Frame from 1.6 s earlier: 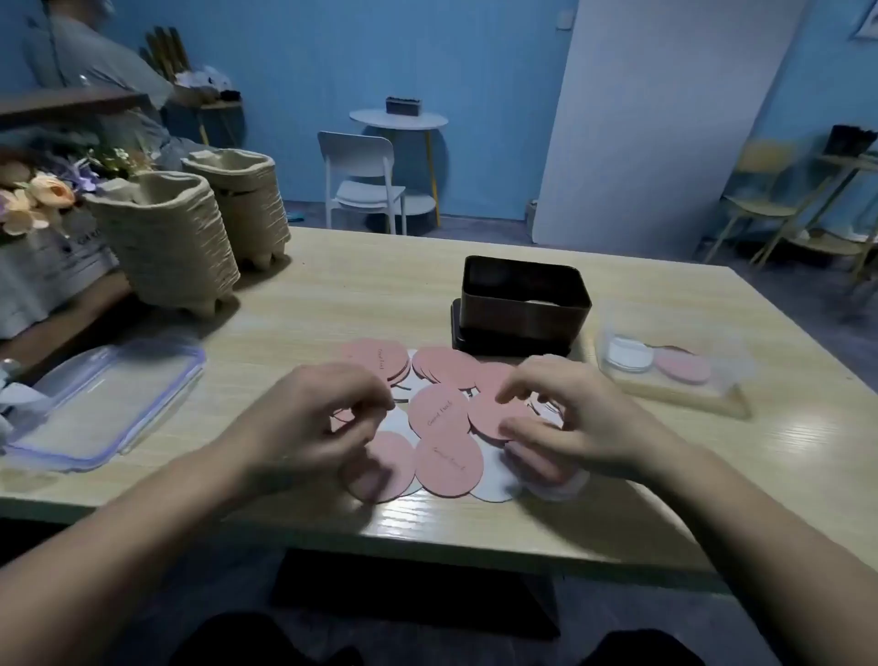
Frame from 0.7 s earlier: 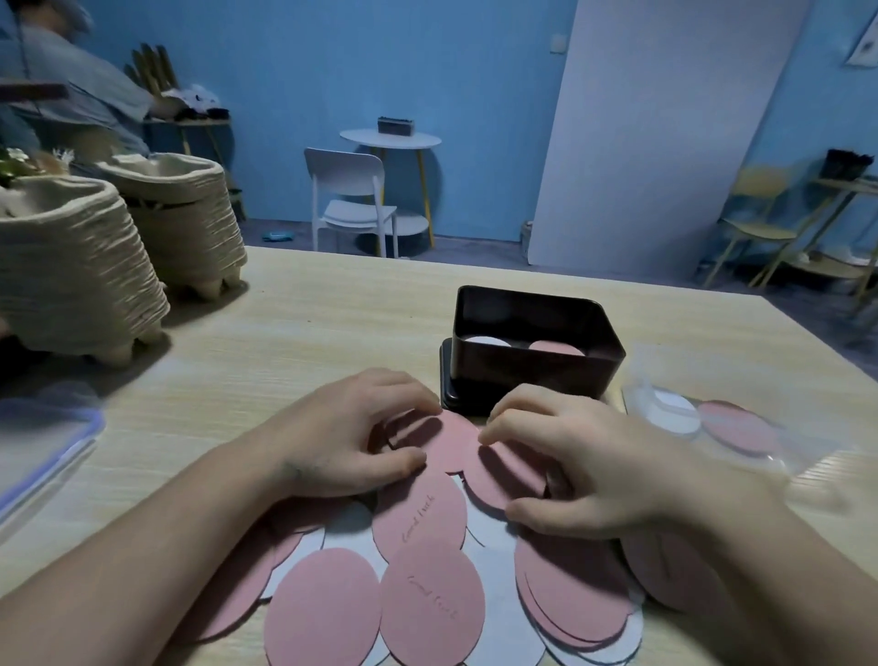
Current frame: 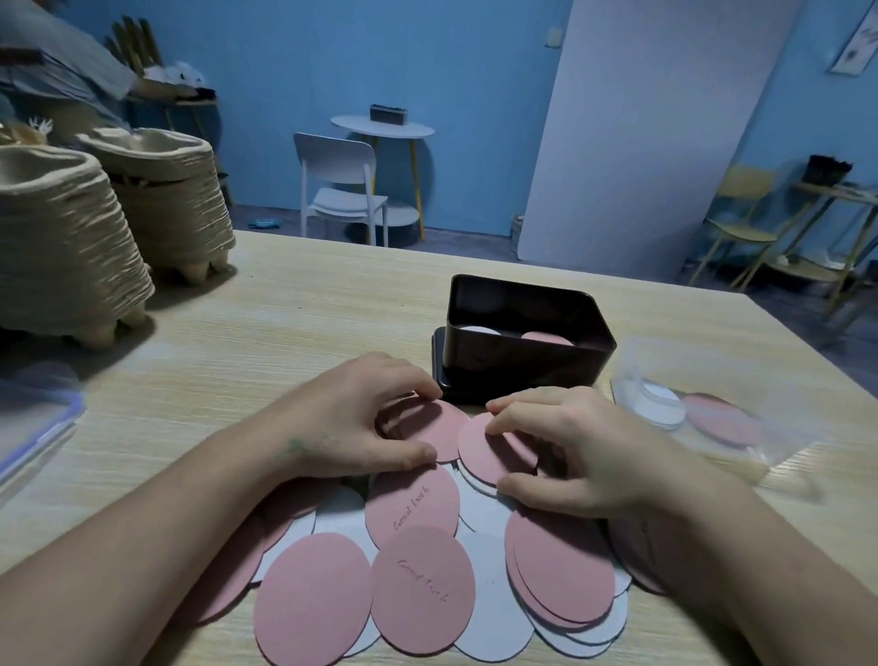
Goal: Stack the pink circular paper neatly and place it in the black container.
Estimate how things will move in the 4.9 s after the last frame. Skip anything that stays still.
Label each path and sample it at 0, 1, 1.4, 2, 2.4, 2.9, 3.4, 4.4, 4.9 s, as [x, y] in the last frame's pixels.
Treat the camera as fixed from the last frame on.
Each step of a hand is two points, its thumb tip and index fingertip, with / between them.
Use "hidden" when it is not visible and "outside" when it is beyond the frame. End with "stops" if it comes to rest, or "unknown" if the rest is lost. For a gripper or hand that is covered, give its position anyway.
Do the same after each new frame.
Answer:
stack of pink paper circles: [494, 449] [461, 428] [460, 433] [478, 421] [483, 425] [479, 427] [458, 420] [428, 405] [426, 425]
pink paper circle: [431, 430] [457, 426] [460, 433] [478, 420] [483, 425] hidden hidden hidden hidden
pink paper circle: hidden hidden [399, 427] [415, 422] [406, 410] [435, 408] [456, 418] [428, 405] [425, 425]
left hand: [434, 451]/[443, 398] [453, 456]/[434, 413] [450, 466]/[437, 425] [422, 443]/[422, 394] [404, 429]/[405, 399] [438, 436]/[419, 405] [437, 451]/[429, 398] [388, 407]/[384, 371] [327, 429]/[336, 386]
right hand: [497, 479]/[490, 432] [462, 463]/[474, 415] [458, 464]/[478, 431] [477, 456]/[492, 418] [484, 462]/[496, 427] [469, 455]/[466, 397] [466, 451]/[485, 429] [420, 442]/[432, 399] [424, 466]/[429, 417]

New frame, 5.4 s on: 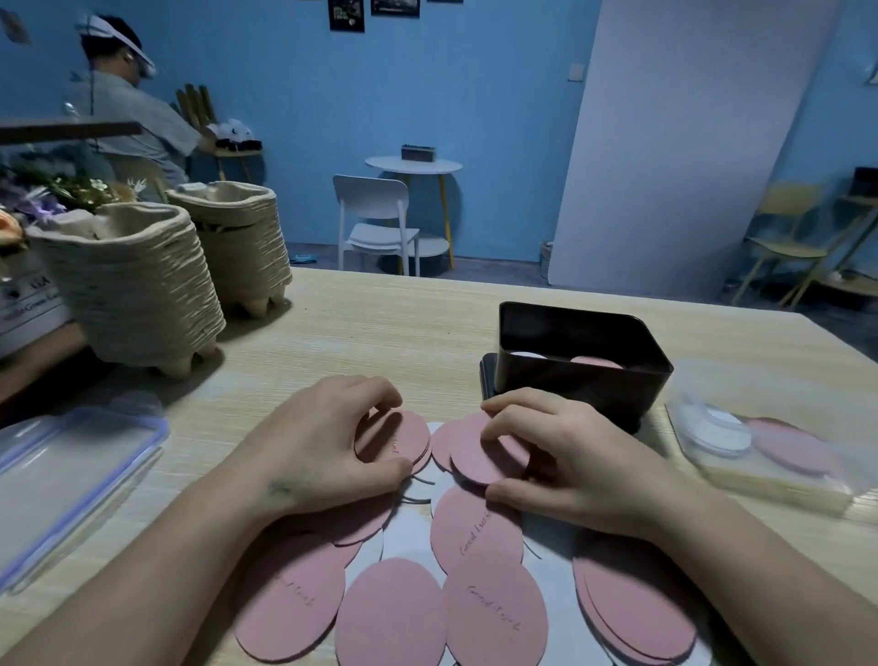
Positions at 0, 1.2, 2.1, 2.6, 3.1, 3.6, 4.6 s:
stack of pink paper circles: [486, 448] [466, 441] [464, 451] [482, 444] [489, 446] [466, 444] [464, 441]
pink paper circle with writing: [392, 439] [457, 439] [464, 451] [482, 444] [489, 446] hidden hidden
pink paper circle with writing: hidden hidden hidden [393, 437] [434, 435] [458, 441] [464, 441]
left hand: [406, 464]/[401, 408] [461, 477]/[445, 430] [447, 487]/[437, 444] [409, 459]/[406, 408] [449, 468]/[431, 419] [462, 477]/[447, 417] [449, 481]/[440, 426]
right hand: [487, 487]/[487, 445] [469, 475]/[490, 452] [462, 493]/[486, 458] [481, 487]/[497, 447] [475, 487]/[486, 439] [464, 477]/[487, 449] [467, 482]/[491, 444]

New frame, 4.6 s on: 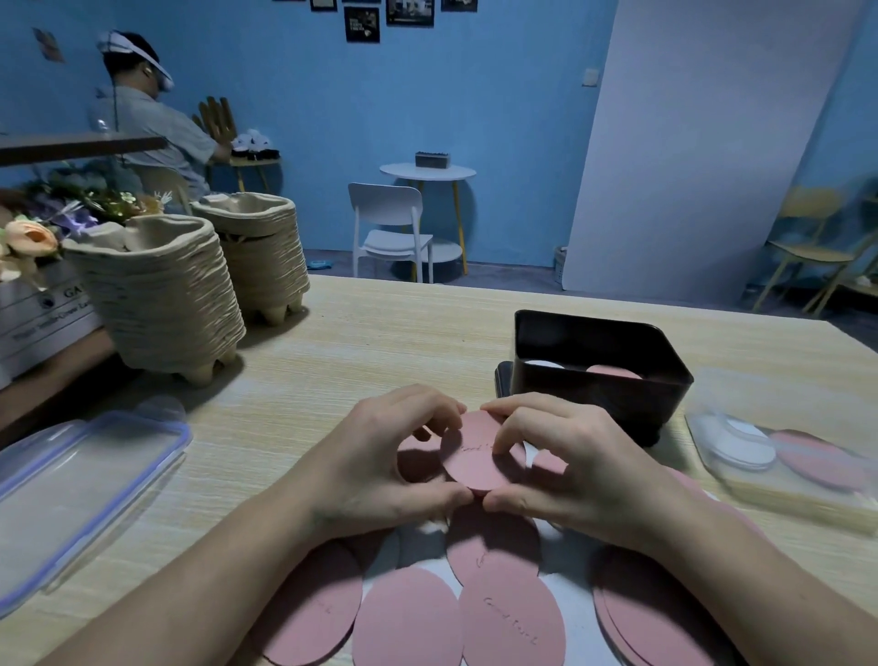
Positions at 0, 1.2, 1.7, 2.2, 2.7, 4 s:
stack of pink paper circles: [480, 450] [495, 461] [578, 422] [632, 335] [614, 364] [621, 367]
pink paper circle with writing: [480, 450] [495, 461] [579, 422] [632, 334] [615, 364] hidden
stack of pink paper circles: hidden hidden [577, 478] [577, 478] [577, 478] [479, 457]
pink paper circle: hidden hidden [490, 455] [490, 455] [490, 455] [410, 453]
left hand: [465, 491]/[456, 435] [482, 501]/[470, 462] [509, 417]/[500, 398] [506, 450]/[502, 430] [503, 461]/[495, 443] [395, 449]/[400, 438]
right hand: [484, 493]/[508, 454] [493, 504]/[506, 464] [580, 463]/[603, 427] [634, 357]/[637, 329] [615, 376]/[649, 371] [482, 477]/[477, 450]

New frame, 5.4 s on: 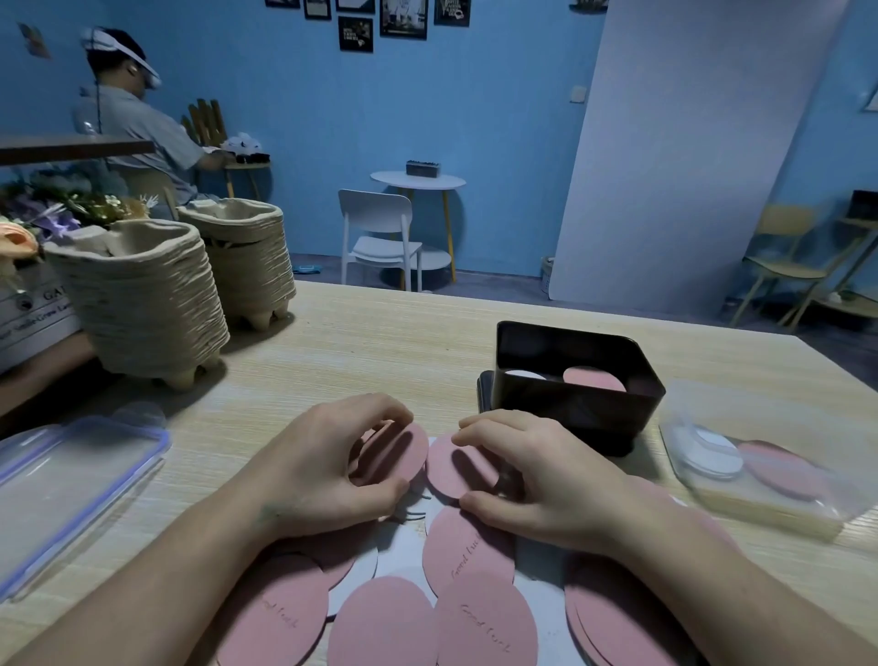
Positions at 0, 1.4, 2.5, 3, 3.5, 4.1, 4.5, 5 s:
stack of pink paper circles: [461, 467] [447, 461] [449, 461] [452, 459] [461, 462] [443, 454] stops
pink paper circle: [392, 455] [442, 459] [448, 461] [452, 459] hidden hidden hidden hidden
pink paper circle with writing: hidden [378, 462] [378, 462] [367, 449] [419, 451] [440, 452] stops
left hand: [402, 484]/[415, 424] [437, 499]/[424, 454] [411, 482]/[412, 445] [364, 475]/[373, 424] [421, 479]/[402, 449] [435, 487]/[420, 448] [439, 504]/[422, 457] [435, 493]/[422, 449]
right hand: [460, 496]/[453, 446] [445, 487]/[462, 454] [442, 497]/[461, 460] [448, 497]/[467, 457] [441, 499]/[457, 441] [446, 489]/[474, 459] [444, 504]/[476, 462] [441, 494]/[467, 465]

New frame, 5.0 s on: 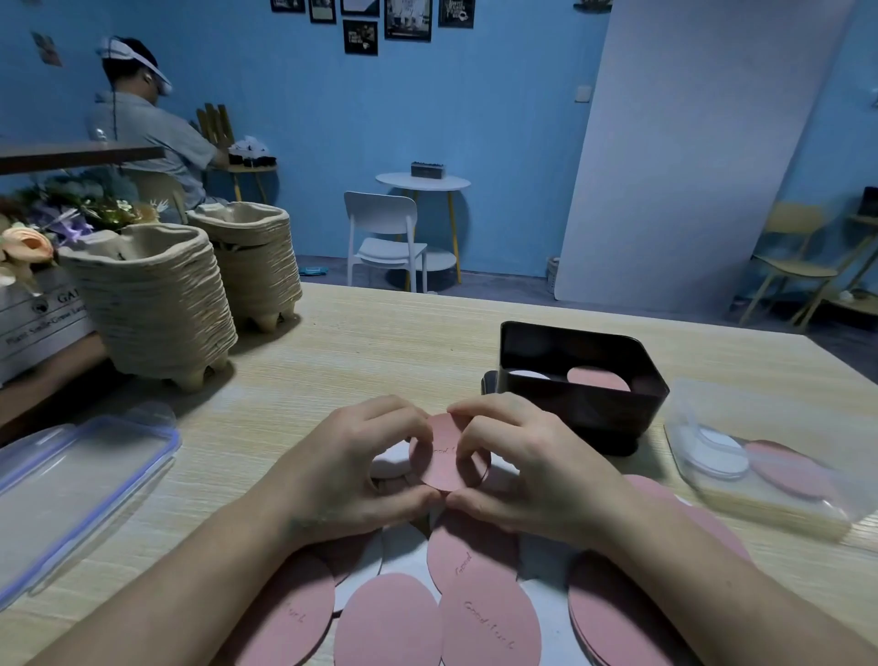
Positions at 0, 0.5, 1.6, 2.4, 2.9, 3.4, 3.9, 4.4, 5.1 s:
stack of pink paper circles: [449, 452] [446, 458] [442, 482] [449, 478] [431, 466] [432, 467] [432, 475] [434, 474] [453, 475]
pink paper circle with writing: [449, 452] [447, 458] [443, 486] hidden hidden hidden hidden hidden hidden
pink paper circle with writing: hidden hidden [308, 516] [404, 462] [418, 462] [432, 467] [432, 475] [434, 474] [453, 475]
left hand: [440, 491]/[426, 448] [437, 496]/[429, 452] [333, 545]/[347, 470] [412, 487]/[392, 451] [415, 501]/[395, 448] [421, 508]/[406, 475] [423, 515]/[404, 478] [411, 514]/[404, 471] [372, 525]/[370, 457]
right hand: [446, 493]/[471, 464] [437, 498]/[459, 461] [441, 530]/[455, 488] [431, 521]/[443, 451] [439, 500]/[462, 478] [433, 501]/[458, 474] [432, 520]/[451, 479] [434, 516]/[452, 480] [459, 523]/[471, 483]

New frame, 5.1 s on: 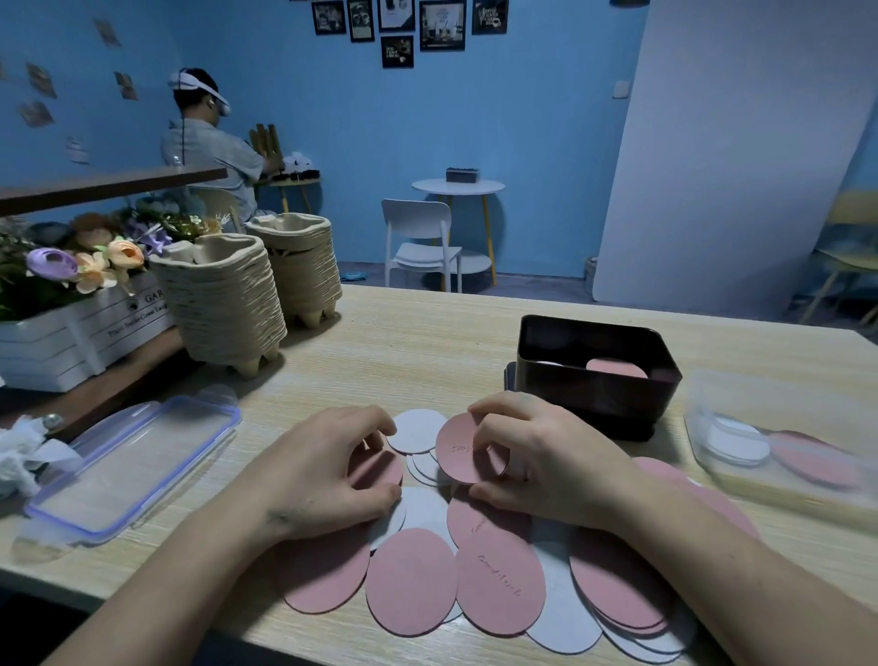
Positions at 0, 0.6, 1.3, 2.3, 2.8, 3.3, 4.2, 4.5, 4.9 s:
stack of pink paper circles: [471, 448] [470, 449] [455, 447] [456, 447] [458, 442] [459, 448] [448, 460] [450, 476] [451, 479]
pink paper circle: [373, 468] [392, 449] [442, 447] [456, 447] [458, 442] [459, 448] [448, 460] [450, 476] [451, 479]
left hand: [399, 487]/[399, 432] [413, 476]/[409, 415] [451, 489]/[439, 430] [451, 484]/[436, 455] [447, 477]/[432, 445] [446, 483]/[435, 454] [383, 476]/[384, 456] [333, 537]/[333, 496] [321, 621]/[331, 526]
right hand: [474, 488]/[488, 457] [472, 488]/[486, 456] [455, 482]/[467, 448] [455, 482]/[471, 449] [459, 479]/[476, 451] [455, 487]/[467, 445] [453, 499]/[457, 461] [452, 521]/[457, 475] [453, 526]/[459, 476]

